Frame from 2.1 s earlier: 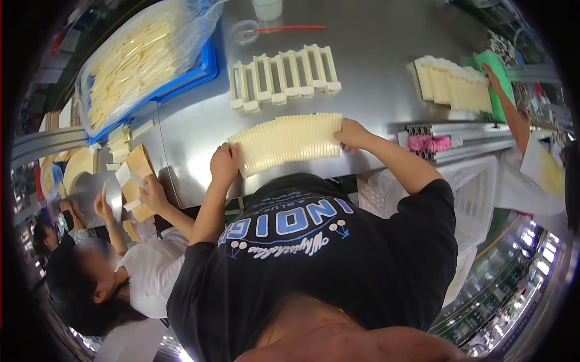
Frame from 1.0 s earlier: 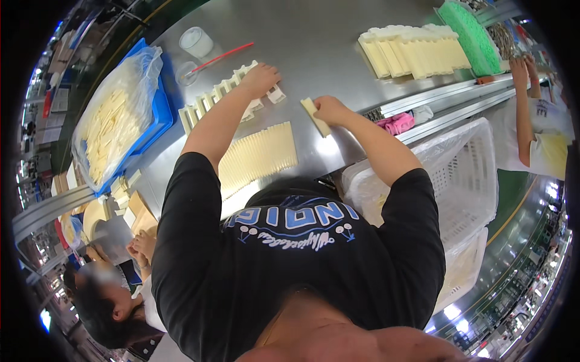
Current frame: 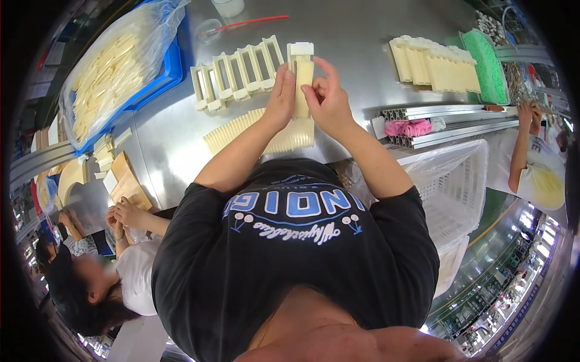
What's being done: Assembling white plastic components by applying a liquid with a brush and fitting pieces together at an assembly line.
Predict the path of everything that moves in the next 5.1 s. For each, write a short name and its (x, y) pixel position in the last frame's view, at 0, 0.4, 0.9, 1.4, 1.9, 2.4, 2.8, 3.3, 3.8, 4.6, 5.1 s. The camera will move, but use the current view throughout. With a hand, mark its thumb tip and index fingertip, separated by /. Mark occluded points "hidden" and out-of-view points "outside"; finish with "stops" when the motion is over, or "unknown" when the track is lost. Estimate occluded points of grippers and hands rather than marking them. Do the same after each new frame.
white plastic frame: (300, 76) (305, 73) (355, 52) (397, 65) stops
white plastic frame: (274, 58) (274, 58) (274, 58) (278, 64) (296, 32) (278, 74) (301, 76) (312, 76) (359, 52) (389, 69) (389, 69)
white plastic frame: (261, 66) (261, 66) (261, 66) (261, 66) (261, 66) (261, 66) (261, 66) (261, 66) (261, 66) (283, 51) (282, 80)
cream pleated strip: (304, 88) (310, 82) (358, 56) (398, 68) stops
cream pleated strip: hidden hidden hidden hidden (317, 120) (321, 98) (326, 95) (328, 92) (362, 56) (390, 72) (390, 72)
cream pleated strip: hidden hidden hidden hidden hidden (308, 125) (308, 125) (308, 125) (308, 125) (305, 121) (303, 82)
left hand: (288, 70)/(300, 63) (294, 69)/(303, 61) (328, 89)/(328, 69) (273, 60)/(286, 53) (282, 35)/(283, 33) (277, 69)/(280, 71) (287, 69)/(298, 63) (293, 70)/(298, 61) (324, 83)/(321, 66) (268, 54)/(274, 48) (281, 63)/(282, 67)
right hand: (306, 88)/(316, 62) (309, 87)/(313, 60) (349, 61)/(356, 55) (336, 83)/(341, 82) (315, 114)/(317, 104) (318, 91)/(321, 89) (305, 77)/(313, 61) (306, 80)/(310, 60) (347, 59)/(354, 52) (308, 121)/(311, 107) (304, 79)/(303, 82)

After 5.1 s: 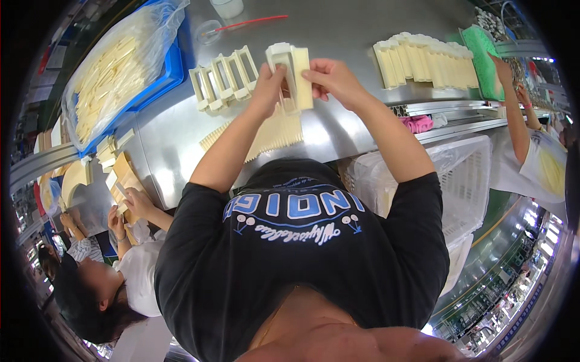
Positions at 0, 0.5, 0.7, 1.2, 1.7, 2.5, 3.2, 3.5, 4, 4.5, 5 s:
white plastic frame: (283, 78) (289, 70) (293, 71) (300, 52) (377, 59) (379, 64) stops
white plastic frame: (247, 70) (247, 70) (247, 70) (247, 70) (247, 70) (273, 55) (294, 61) (299, 64) (303, 60) (331, 58) (368, 67)
cream pleated strip: (303, 79) (295, 84) (295, 79) (300, 57) (377, 60) (380, 67) stops
cream pleated strip: hidden hidden hidden hidden hidden (302, 100) (300, 75) (300, 74) (302, 68) (330, 62) (369, 69)
left hand: (282, 62)/(283, 66) (276, 60)/(289, 57) (277, 61)/(289, 56) (288, 55)/(297, 54) (260, 57)/(265, 47) (271, 52)/(270, 52) (280, 60)/(290, 52) (282, 62)/(294, 53) (287, 60)/(296, 53) (316, 85)/(316, 67) (235, 70)/(242, 69)
right hand: (305, 77)/(304, 80) (294, 84)/(306, 55) (296, 83)/(307, 54) (301, 83)/(303, 55) (364, 71)/(369, 66) (303, 97)/(308, 98) (301, 75)/(315, 48) (301, 76)/(313, 49) (305, 73)/(312, 45) (327, 63)/(334, 53) (299, 114)/(304, 114)

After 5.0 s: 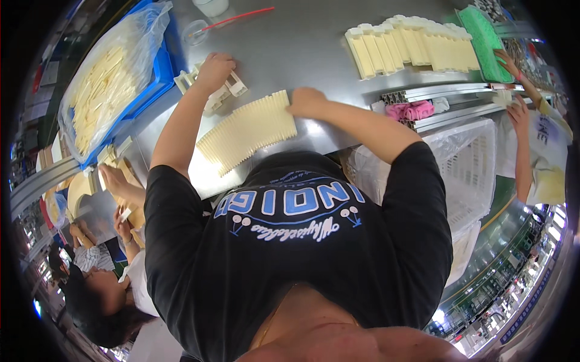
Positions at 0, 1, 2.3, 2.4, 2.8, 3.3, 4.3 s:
white plastic frame: (231, 80) (280, 64) (344, 47) (349, 56) stops
white plastic frame: (217, 92) (217, 92) (217, 92) (219, 86) (241, 39) (277, 58) (271, 57)
cream pleated strip: (290, 113) (284, 72) (347, 49) (350, 59) stops
cream pleated strip: hidden (292, 114) (292, 114) (292, 114) (292, 111) (285, 66) (281, 63)
left hand: (225, 69)/(231, 66) (269, 58)/(281, 54) (215, 68)/(226, 56) (209, 73)/(219, 68) (224, 47)/(224, 43) (281, 56)/(285, 56) unknown
right hand: (293, 107)/(298, 106) (285, 64)/(287, 58) (328, 61)/(333, 53) (303, 92)/(308, 84) (293, 106)/(296, 96) (283, 64)/(286, 62) (288, 66)/(294, 37)

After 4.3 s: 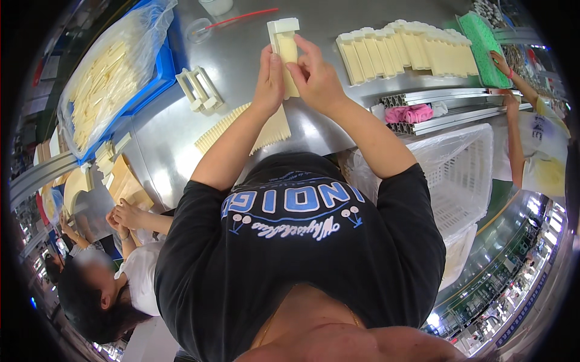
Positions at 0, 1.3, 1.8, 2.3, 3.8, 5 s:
white plastic frame: (285, 54) (397, 43) (403, 44) (403, 44) hidden hidden
white plastic frame: (206, 88) (222, 80) (245, 54) (257, 64) (396, 51) (399, 45)
white plastic frame: (188, 90) (188, 90) (188, 90) (188, 90) (197, 89) (259, 62)
cream pleated strip: (288, 62) (398, 45) (404, 48) (404, 48) hidden hidden
cream pleated strip: hidden hidden (281, 112) (278, 85) (396, 54) (400, 49)
cream pleated strip: hidden hidden hidden (287, 112) (287, 112) (301, 88)
right hand: (291, 66)/(299, 38) (379, 52)/(386, 46) (281, 117)/(286, 110) (283, 83)/(285, 89) (381, 56)/(385, 50) (304, 91)/(304, 90)

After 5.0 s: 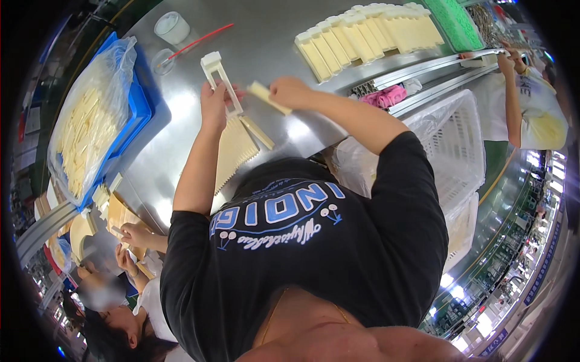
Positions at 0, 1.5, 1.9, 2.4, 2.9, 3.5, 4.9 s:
white plastic frame: (222, 83) (262, 58) (348, 39) (345, 44) hidden hidden hidden
cream pleated strip: (270, 98) (267, 62) (349, 41) (347, 47) hidden hidden hidden
stack of white plastic frames: hidden hidden hidden hidden hidden (397, 166) (387, 152)
left hand: (223, 80)/(225, 79) (276, 78)/(262, 59) (241, 95)/(239, 83) (180, 161)/(166, 166) (192, 144)/(171, 141) (350, 135)/(357, 114) (375, 124)/(376, 113)
right hand: (275, 99)/(276, 98) (267, 72)/(270, 52) (344, 47)/(349, 37) (276, 108)/(279, 102) (287, 117)/(287, 111) (431, 175)/(429, 175) (386, 166)/(397, 176)

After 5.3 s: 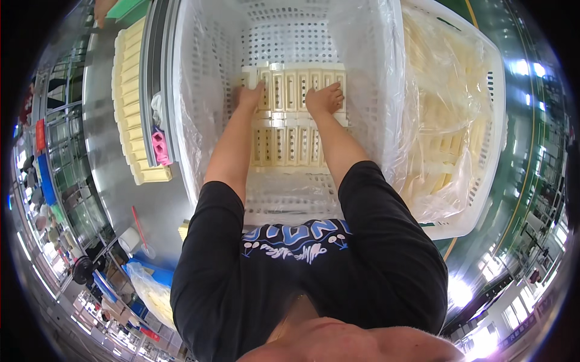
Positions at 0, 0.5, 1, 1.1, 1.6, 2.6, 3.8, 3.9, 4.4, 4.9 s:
stack of white plastic frames: (294, 89) (292, 88) (294, 86) (293, 83) (295, 84) (284, 31) (155, 241) (161, 236) (164, 235) (164, 249)
white plastic frame: hidden hidden hidden hidden hidden hidden hidden hidden (146, 202) (157, 249)
left hand: (266, 84)/(247, 87) (279, 96)/(244, 82) (281, 91)/(249, 78) (278, 91)/(247, 78) (279, 93)/(250, 79) (282, 52)/(236, 55) (168, 247)/(166, 262) (174, 245)/(172, 260) (177, 244)/(173, 256) (161, 243)/(164, 234)
right hand: (314, 91)/(340, 84) (297, 94)/(339, 79) (297, 93)/(331, 70) (300, 91)/(332, 71) (310, 96)/(328, 84) (320, 18)/outside (152, 224)/(140, 215) (163, 222)/(149, 209) (158, 217)/(152, 205) (173, 251)/(167, 251)

